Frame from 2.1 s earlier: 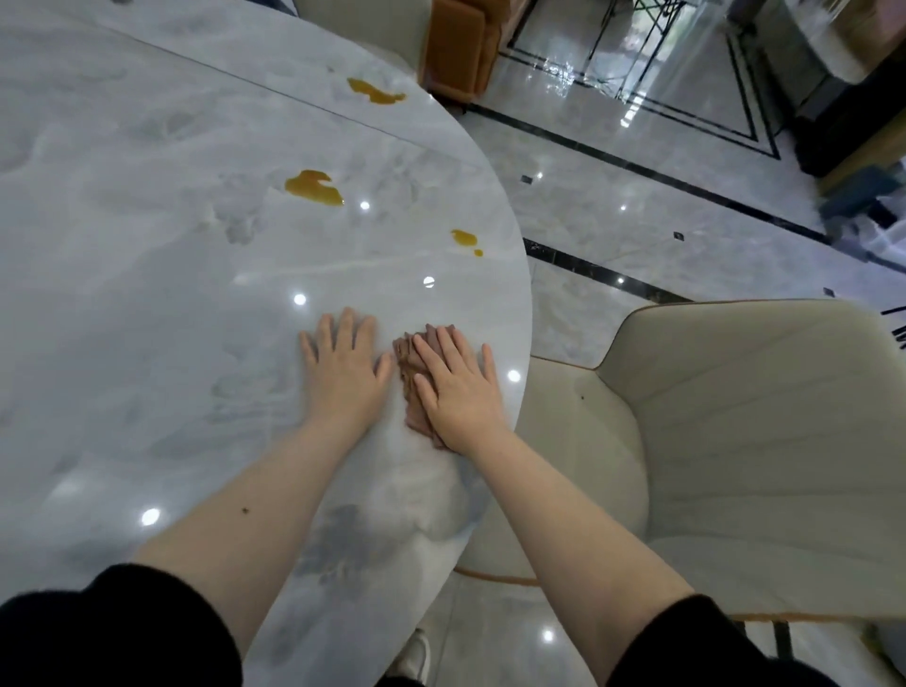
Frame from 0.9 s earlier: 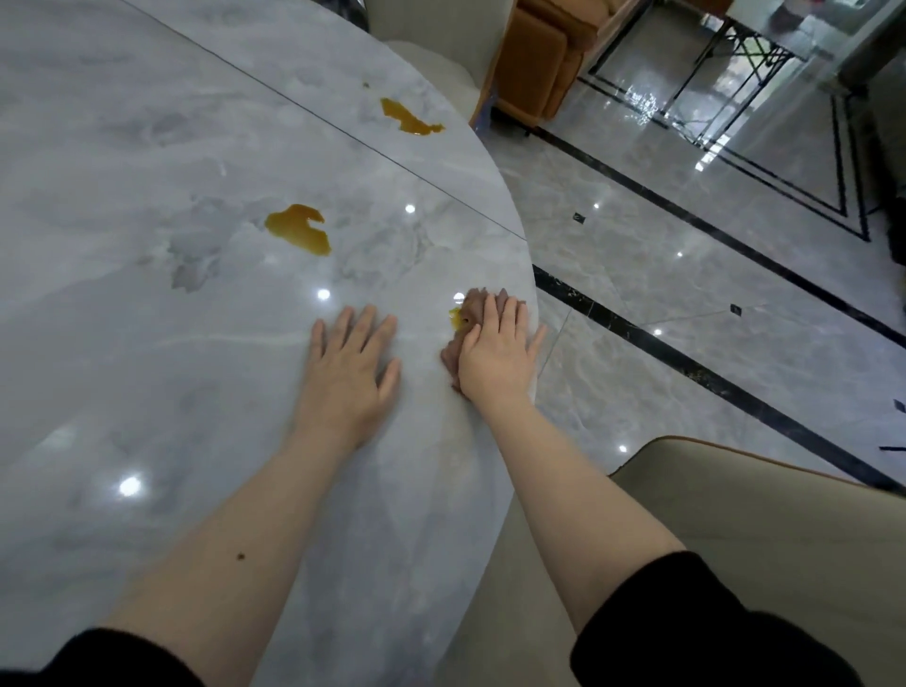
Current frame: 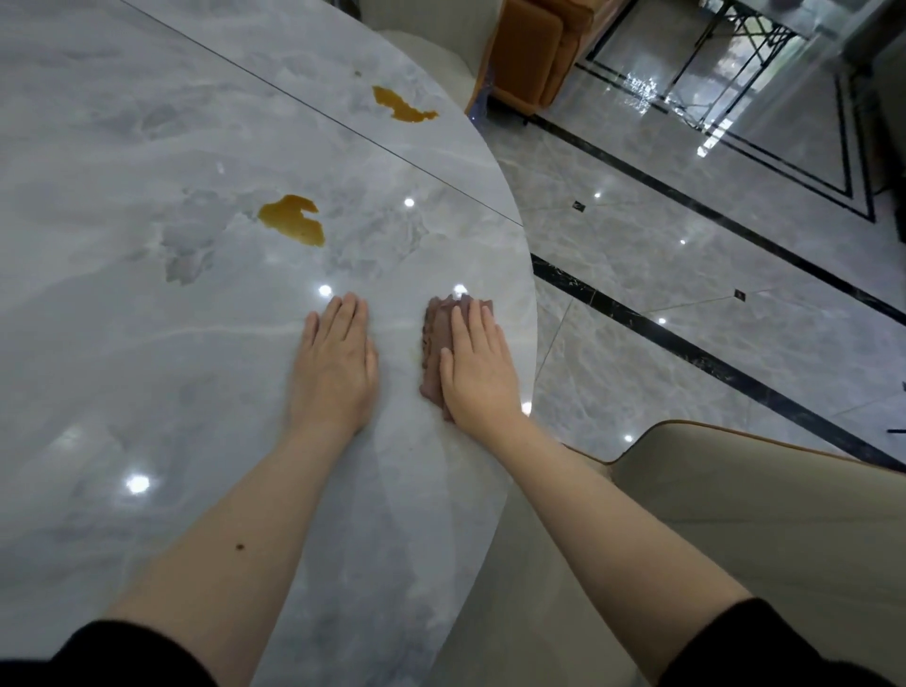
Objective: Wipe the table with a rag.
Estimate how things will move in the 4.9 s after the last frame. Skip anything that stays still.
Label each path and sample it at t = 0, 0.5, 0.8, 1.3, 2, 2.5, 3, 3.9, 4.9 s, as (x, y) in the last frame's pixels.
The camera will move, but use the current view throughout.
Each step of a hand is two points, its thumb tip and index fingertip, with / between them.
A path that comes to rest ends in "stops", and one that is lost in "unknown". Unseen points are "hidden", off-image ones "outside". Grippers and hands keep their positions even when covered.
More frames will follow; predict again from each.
brown rag: (453, 354) (419, 303) (422, 383) (458, 408) (399, 409) (448, 543) (557, 637) outside outside
left hand: (368, 337)/(354, 304) (368, 339)/(358, 304) (363, 347)/(352, 316) (362, 365)/(355, 324) (333, 364)/(325, 332) (348, 500)/(354, 448) (495, 565)/(502, 573) outside outside
right hand: (449, 342)/(459, 302) (400, 303)/(411, 261) (411, 381)/(407, 343) (440, 411)/(452, 357) (413, 417)/(377, 381) (462, 595)/(435, 543) (572, 612)/(570, 571) outside outside

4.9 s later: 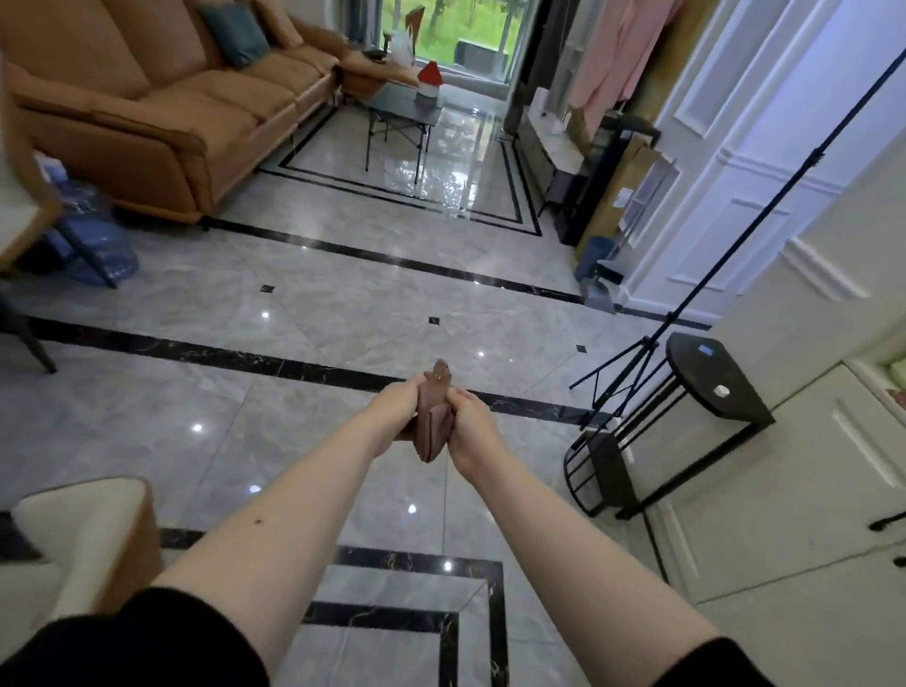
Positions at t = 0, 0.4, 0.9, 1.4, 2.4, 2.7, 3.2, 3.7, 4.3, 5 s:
brown rag: (432, 414) (349, 331) (173, 232) outside outside outside outside outside outside outside
left hand: (429, 373)/(445, 397) (344, 292)/(353, 314) (153, 211)/(169, 214) outside outside outside outside outside outside outside
right hand: (444, 391)/(433, 388) (348, 312)/(342, 306) (171, 214)/(161, 209) outside outside outside outside outside outside outside

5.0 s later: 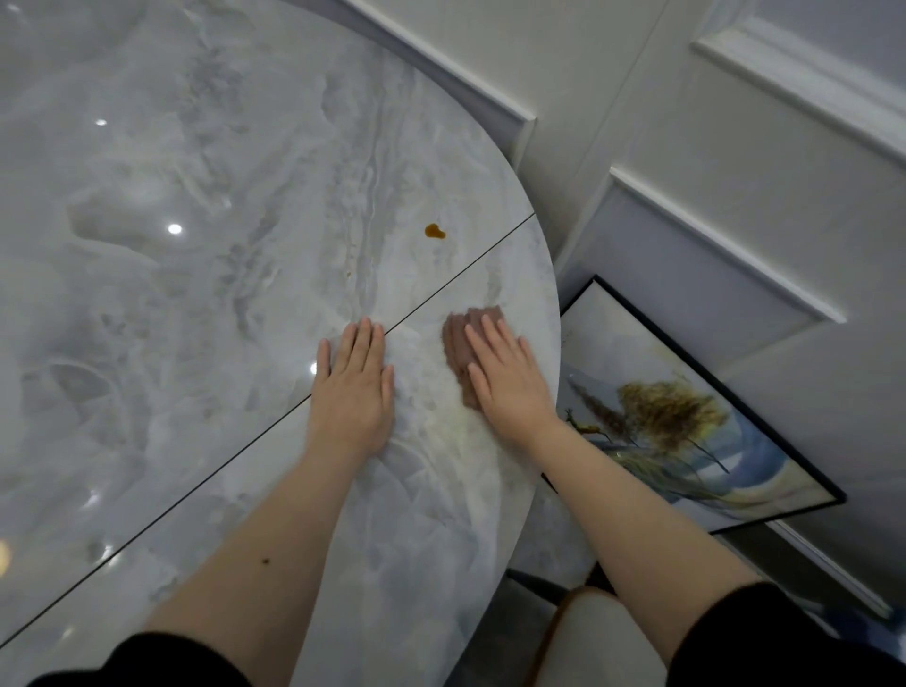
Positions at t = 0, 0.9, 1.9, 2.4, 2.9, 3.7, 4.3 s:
brown rag: (474, 354) (436, 386) (462, 384) (411, 411) (477, 419) (470, 371) (477, 234)
left hand: (387, 365)/(372, 324) (375, 359)/(367, 322) (363, 393)/(354, 353) (356, 391)/(353, 358) (354, 417)/(350, 381) (352, 402)/(352, 400) (300, 270)/(278, 248)
right hand: (472, 359)/(471, 322) (433, 393)/(437, 350) (463, 396)/(456, 356) (419, 435)/(402, 394) (481, 440)/(472, 396) (466, 381)/(469, 342) (472, 242)/(479, 215)

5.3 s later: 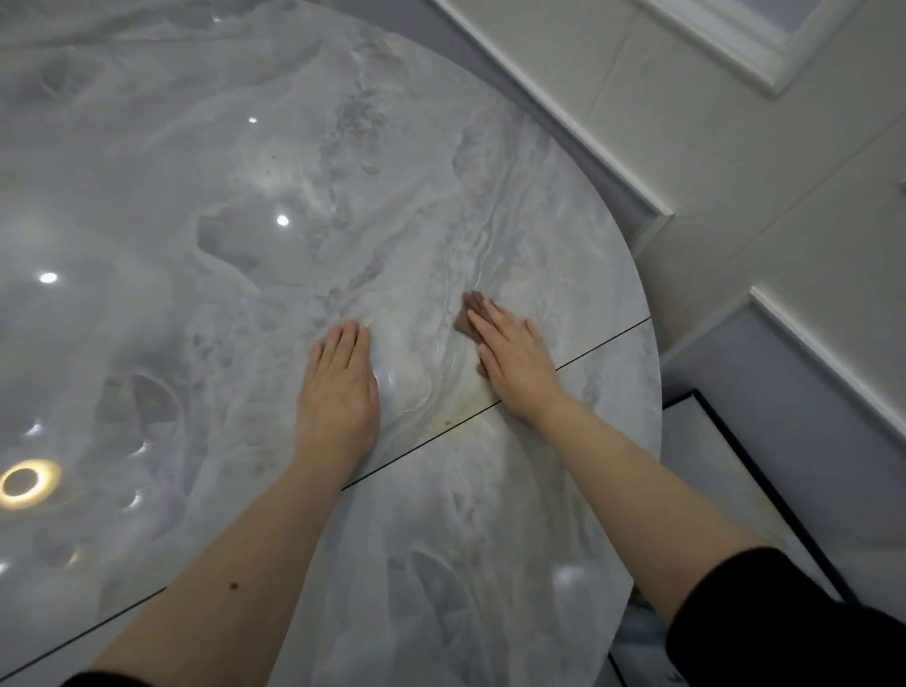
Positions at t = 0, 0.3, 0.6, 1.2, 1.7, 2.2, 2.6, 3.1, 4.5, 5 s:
brown rag: (478, 326) (416, 399) (410, 495) (474, 421) (532, 365) (423, 325) (405, 480) (492, 556) outside outside
left hand: (362, 367)/(357, 328) (365, 368)/(357, 331) (373, 410)/(368, 382) (333, 449)/(335, 403) (359, 389)/(352, 354) (356, 370)/(352, 341) (343, 497)/(347, 452) (337, 580)/(329, 507) outside outside
right hand: (482, 341)/(473, 309) (428, 424)/(405, 387) (439, 529)/(401, 494) (466, 443)/(478, 394) (530, 378)/(538, 345) (425, 341)/(420, 306) (417, 512)/(401, 462) (496, 585)/(490, 532) outside outside

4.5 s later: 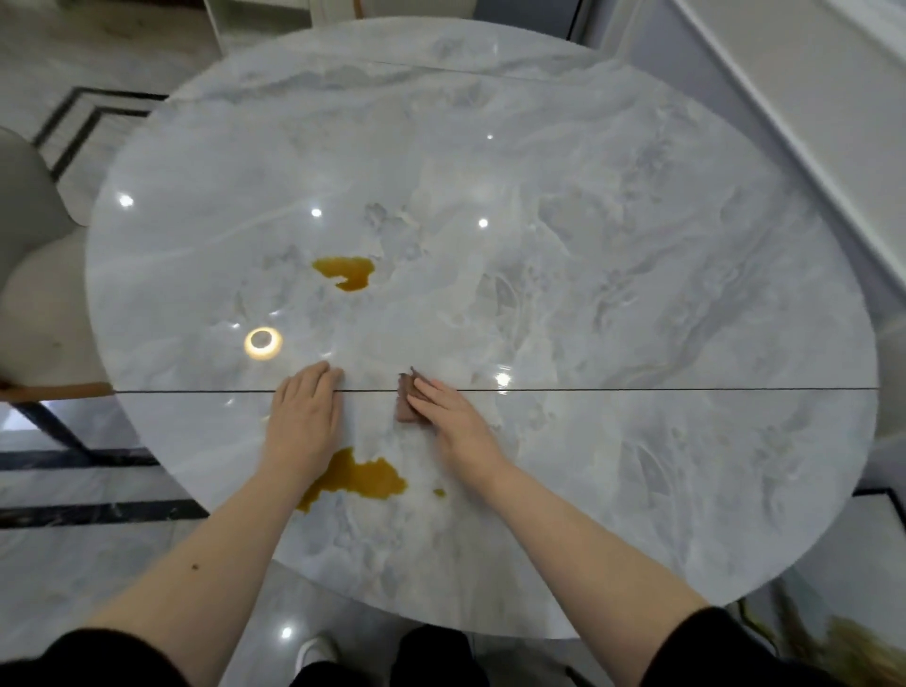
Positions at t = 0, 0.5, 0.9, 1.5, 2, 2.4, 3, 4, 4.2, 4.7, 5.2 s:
brown rag: (415, 399) (415, 432) (332, 427) (334, 473) (296, 467) (279, 522) (368, 531) (369, 533) (352, 520) (333, 510) (354, 485)
left hand: (334, 393)/(331, 381) (278, 414)/(293, 380) (278, 413)/(291, 376) (271, 417)/(289, 377) (274, 415)/(289, 377) (261, 431)/(279, 390) (328, 464)/(329, 486) (369, 503)/(367, 514) (366, 500)/(372, 516) (343, 448)/(368, 453) (333, 447)/(332, 437)
right hand: (430, 411)/(414, 398) (412, 456)/(417, 421) (337, 450)/(337, 421) (336, 481)/(349, 445) (292, 495)/(296, 454) (289, 556)/(280, 510) (363, 522)/(390, 485) (395, 527)/(387, 490) (381, 526)/(399, 480) (370, 526)/(405, 507) (410, 518)/(403, 491)

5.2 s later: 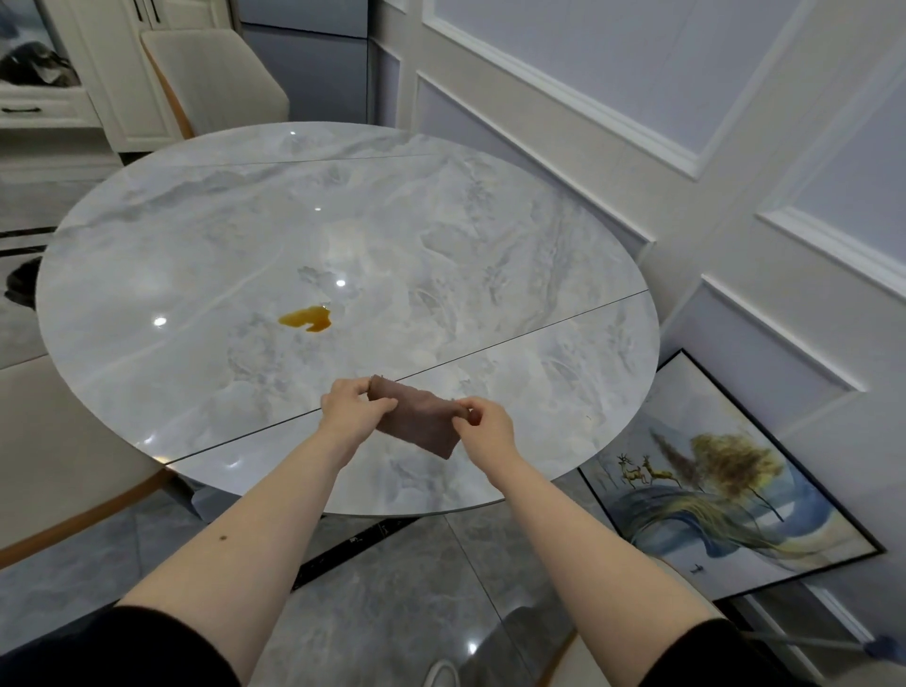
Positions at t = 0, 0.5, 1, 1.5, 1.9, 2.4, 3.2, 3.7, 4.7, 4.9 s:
brown rag: (418, 416) (414, 443) (423, 414) (392, 446) (489, 449) (565, 409) (468, 448) (405, 411) (300, 317) (291, 338)
left hand: (397, 397)/(393, 391) (367, 446)/(352, 442) (327, 418)/(318, 405) (329, 416)/(322, 404) (443, 412)/(436, 402) (491, 410)/(481, 398) (391, 441)/(388, 419) (283, 426)/(282, 399) (241, 342)/(219, 329) (230, 344)/(216, 329)
right hand: (459, 419)/(446, 410) (462, 456)/(455, 443) (398, 404)/(449, 392) (374, 463)/(379, 421) (476, 457)/(475, 421) (549, 405)/(562, 382) (467, 453)/(473, 421) (387, 421)/(403, 397) (289, 323)/(280, 300) (291, 346)/(270, 326)

